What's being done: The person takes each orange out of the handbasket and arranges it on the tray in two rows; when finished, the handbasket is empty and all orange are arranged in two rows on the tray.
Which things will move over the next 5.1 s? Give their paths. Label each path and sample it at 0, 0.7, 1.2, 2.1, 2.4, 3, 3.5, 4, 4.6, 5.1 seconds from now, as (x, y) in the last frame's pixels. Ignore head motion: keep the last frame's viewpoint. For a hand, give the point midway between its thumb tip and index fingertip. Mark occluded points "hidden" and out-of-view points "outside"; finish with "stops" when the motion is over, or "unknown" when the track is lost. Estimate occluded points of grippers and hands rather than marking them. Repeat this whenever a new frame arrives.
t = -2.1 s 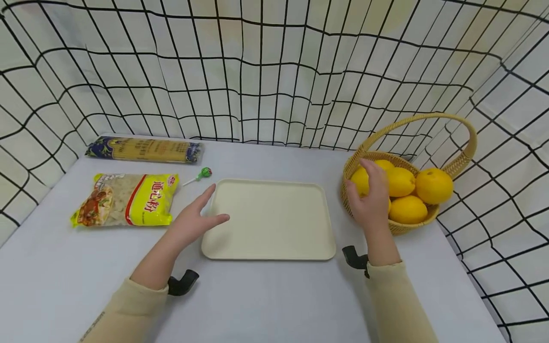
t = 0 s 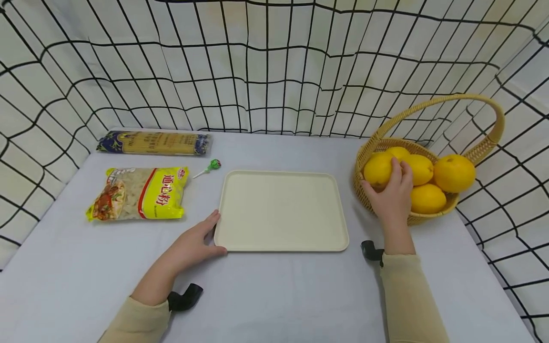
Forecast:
round yellow orange: (380, 170) (385, 171) (389, 173) (385, 173) (377, 168) (294, 167) (251, 174) (237, 178) stops
right hand: (367, 169) (377, 169) (382, 171) (378, 168) (368, 164) (284, 161) (240, 164) (226, 167) (226, 166) (230, 168)

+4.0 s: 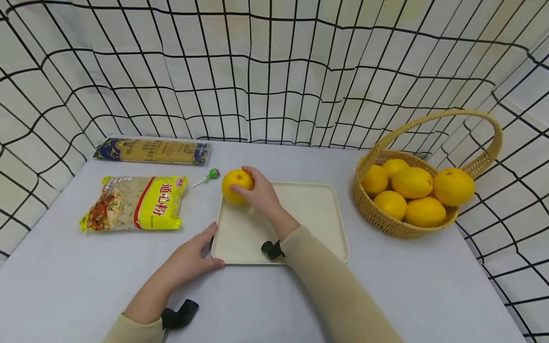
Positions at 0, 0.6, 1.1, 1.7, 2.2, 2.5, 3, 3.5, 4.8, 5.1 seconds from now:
right hand: (227, 176) (226, 175) (230, 176) (231, 177) (231, 177) (243, 174) (312, 165) (362, 161) (445, 181) (444, 182)

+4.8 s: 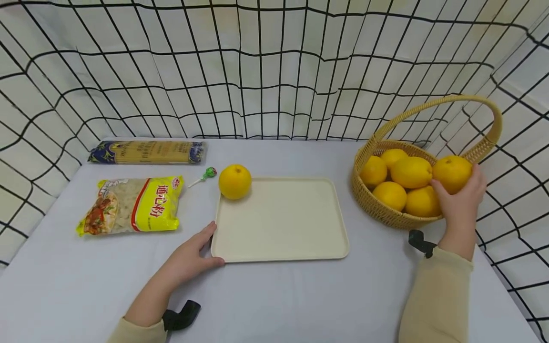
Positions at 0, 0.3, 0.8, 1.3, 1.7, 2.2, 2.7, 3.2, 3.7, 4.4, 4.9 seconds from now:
round yellow orange: (452, 174) (451, 174) (453, 174) (452, 168) (458, 165) (414, 144) (315, 153) (285, 162) (264, 168) (266, 175) (265, 178)
right hand: (444, 171) (443, 172) (444, 172) (444, 169) (448, 161) (403, 141) (306, 151) (275, 159) (254, 166) (256, 172) (257, 174)

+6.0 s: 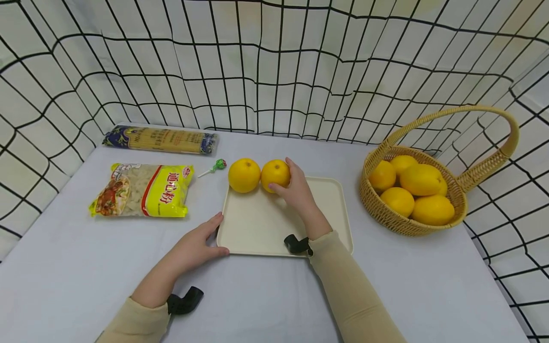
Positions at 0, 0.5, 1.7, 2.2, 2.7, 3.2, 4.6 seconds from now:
right hand: (268, 171) (279, 161) (412, 156) (416, 166) (415, 171) unknown

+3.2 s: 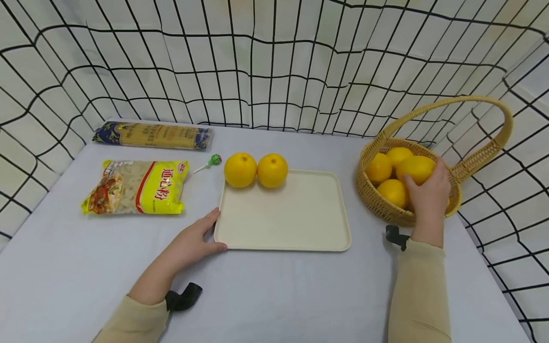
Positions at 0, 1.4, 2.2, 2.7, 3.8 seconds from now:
round yellow orange: hidden (428, 170) (385, 153) (350, 141) (307, 160)

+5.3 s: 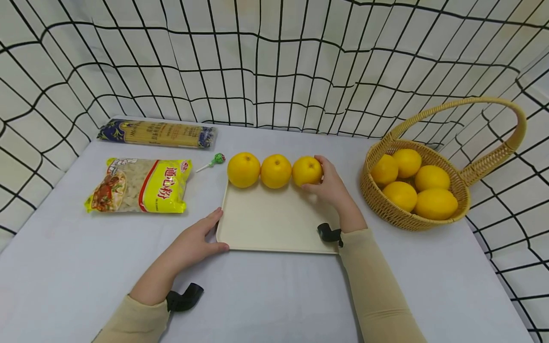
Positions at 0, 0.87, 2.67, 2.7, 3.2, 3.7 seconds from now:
right hand: (298, 171) (298, 170) (299, 168) (299, 167) (305, 163) (360, 163)

